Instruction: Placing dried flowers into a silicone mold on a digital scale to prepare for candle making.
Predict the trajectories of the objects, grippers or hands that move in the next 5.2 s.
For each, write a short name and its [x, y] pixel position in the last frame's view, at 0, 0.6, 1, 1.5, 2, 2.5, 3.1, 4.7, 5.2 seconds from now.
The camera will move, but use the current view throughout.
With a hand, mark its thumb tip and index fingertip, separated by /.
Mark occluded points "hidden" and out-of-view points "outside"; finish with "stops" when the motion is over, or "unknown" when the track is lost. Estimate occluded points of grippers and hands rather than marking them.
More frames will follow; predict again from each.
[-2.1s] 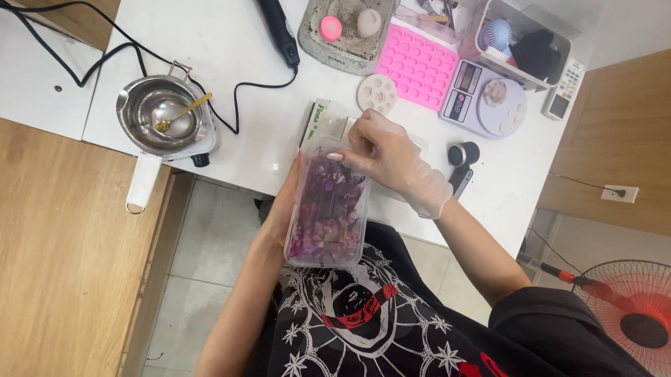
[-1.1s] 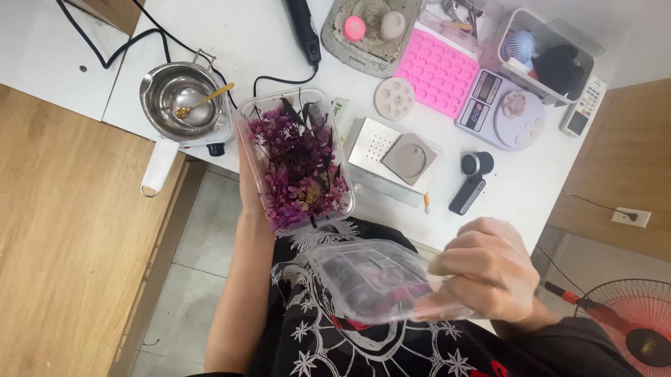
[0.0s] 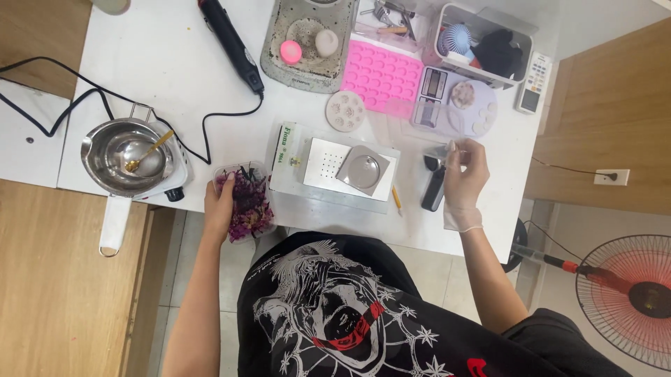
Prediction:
clear plastic tub of dried purple flowers: [245, 201] [253, 203] [206, 225] stops
clear plastic lid: [417, 128] [370, 138] [275, 248] [263, 267] [266, 274] [224, 278] [172, 169] hidden [97, 223]
black heat gun with red nozzle: [230, 42] [230, 42] [230, 42] [271, 86] [280, 84] [334, 123] [314, 148] [371, 140] [369, 140]
steel melting pot with white handle: [127, 156] [127, 156] [127, 156] [127, 156] [127, 156] [116, 287] [91, 198] stops
left hand: [229, 177]/[221, 177] [240, 171]/[228, 160] [248, 261]/[254, 244] [242, 284]/[248, 275] [247, 289]/[254, 282] [198, 295]/[201, 291] [151, 175]/[163, 175] unknown
right hand: [453, 147]/[458, 144] [425, 156]/[429, 155] [302, 206]/[300, 203] [299, 114]/[285, 112] [287, 119]/[260, 100] [307, 115]/[298, 94] [308, 138]/[308, 108] [409, 108]/[383, 65] [409, 111]/[380, 68]

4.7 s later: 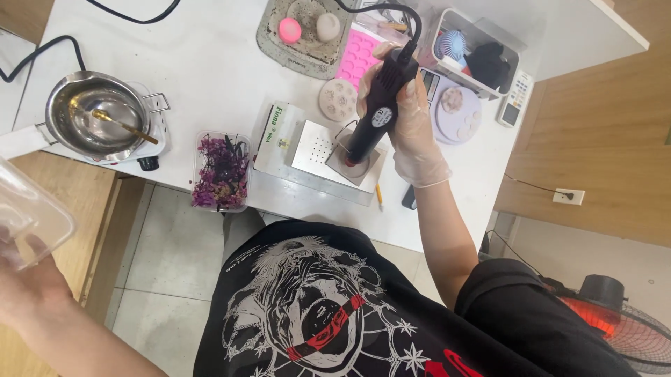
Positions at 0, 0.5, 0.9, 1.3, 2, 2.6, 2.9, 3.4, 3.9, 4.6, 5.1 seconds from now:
clear plastic lid: hidden [29, 208] [25, 213] [24, 214] [21, 222] [25, 228] [19, 234] [19, 229] [14, 236] [115, 213] [181, 203]
black heat gun with red nozzle: [381, 110] [378, 110] [371, 109] [371, 110] [381, 100] [373, 100] [372, 102] [379, 132] [378, 133] [237, 80] [254, 77]
right hand: [410, 87]/[376, 53] [407, 91]/[373, 56] [399, 87]/[368, 57] [400, 88]/[372, 62] [408, 87]/[387, 53] [405, 77]/[383, 50] [394, 86]/[370, 55] [402, 117]/[378, 87] [399, 118]/[377, 89] [195, 48]/[207, 29] [216, 80]/[230, 55]

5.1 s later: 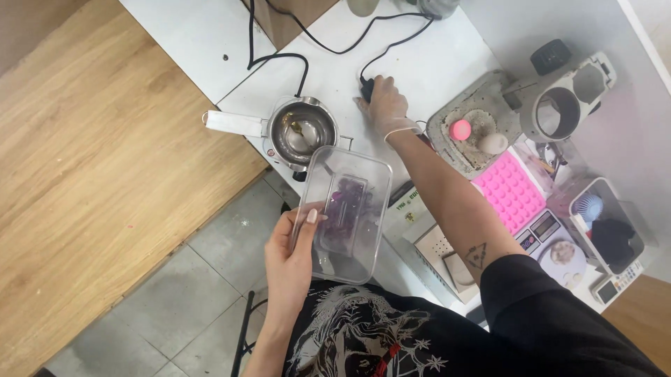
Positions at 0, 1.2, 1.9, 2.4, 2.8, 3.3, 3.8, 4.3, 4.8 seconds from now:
clear plastic lid: [343, 215] [411, 209] [438, 209] [441, 208] [435, 201] [405, 188] [279, 206] [153, 164] [170, 133]
black heat gun with red nozzle: [396, 112] [383, 59] stops
left hand: [312, 215]/[321, 208] [369, 188]/[364, 192] [345, 180]/[339, 179] [343, 180]/[336, 181] [335, 177]/[332, 174] [319, 174]/[321, 176] [160, 219]/[168, 217] [94, 189]/[93, 198] [122, 202]/[99, 208]
right hand: [357, 99]/[379, 83] [398, 204]/[400, 187] [425, 209]/[429, 197] [424, 205]/[431, 187] [429, 205]/[433, 184] [436, 212]/[443, 194] [440, 161]/[438, 148] [376, 131]/[375, 125] [377, 129]/[377, 123]

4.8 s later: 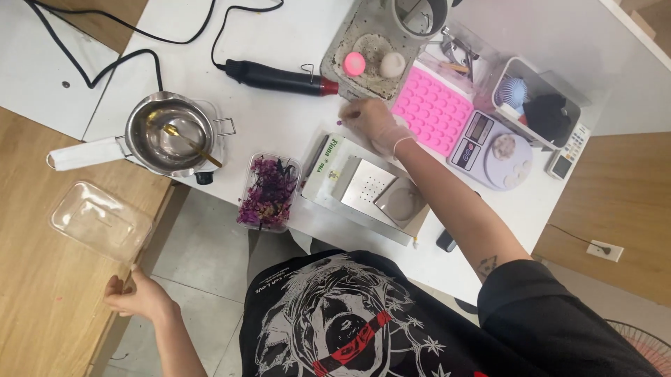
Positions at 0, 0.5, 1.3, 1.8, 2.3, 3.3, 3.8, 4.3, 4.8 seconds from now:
clear plastic tub of dried purple flowers: [267, 193] [267, 193] [267, 193] [267, 193] [256, 180] [369, 185] [377, 163] [351, 171] [343, 172]
small purple petal: [339, 123] [345, 121] [359, 157] [371, 188] [370, 185] [380, 189] stops
left hand: [136, 267]/[118, 279] [187, 247]/[169, 248] [224, 217]/[212, 213] [225, 214]/[222, 209] [231, 212]/[224, 206] [269, 228]/[257, 212] [303, 202]/[293, 192] [311, 200]/[304, 193] [314, 190]/[306, 194]
right hand: [346, 123]/[345, 117] [352, 123]/[350, 118] [380, 189]/[376, 180] [376, 189]/[374, 173] [374, 187]/[375, 172] [380, 182]/[373, 174] [383, 168]/[378, 157] [343, 208]/[337, 193] [333, 207]/[326, 194]

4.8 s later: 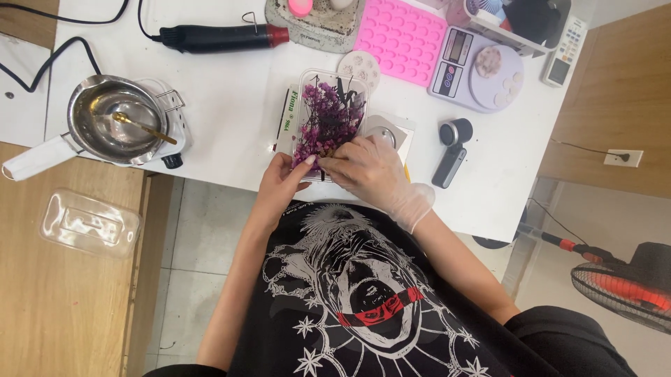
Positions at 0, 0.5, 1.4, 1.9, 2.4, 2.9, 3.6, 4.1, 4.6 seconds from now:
small purple petal: hidden [328, 154] [394, 147] [384, 146] hidden hidden hidden hidden [385, 143]
left hand: [310, 159]/[303, 164] [308, 158]/[302, 162] [290, 151]/[288, 159] stops
right hand: [329, 173]/[321, 160] [337, 163]/[330, 151] [400, 151]/[392, 143] [388, 151]/[390, 149] [391, 147]/[396, 147] [390, 147]/[396, 144] [387, 151]/[389, 149] [387, 151]/[392, 146] [392, 148]/[394, 143]

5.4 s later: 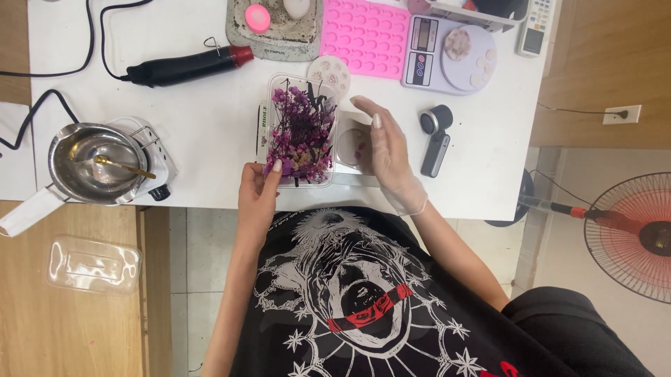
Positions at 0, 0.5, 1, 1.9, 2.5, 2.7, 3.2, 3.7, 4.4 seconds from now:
small purple petal: hidden hidden hidden [302, 160] [318, 146] [349, 136] [360, 148] [361, 142] [360, 136]
right hand: [376, 120]/[357, 102] [371, 123]/[351, 107] [335, 150]/[330, 132] [312, 166]/[305, 157] [326, 154]/[322, 144] [358, 147]/[352, 137] [370, 152]/[365, 145] [374, 145]/[374, 136] [378, 143]/[365, 139]

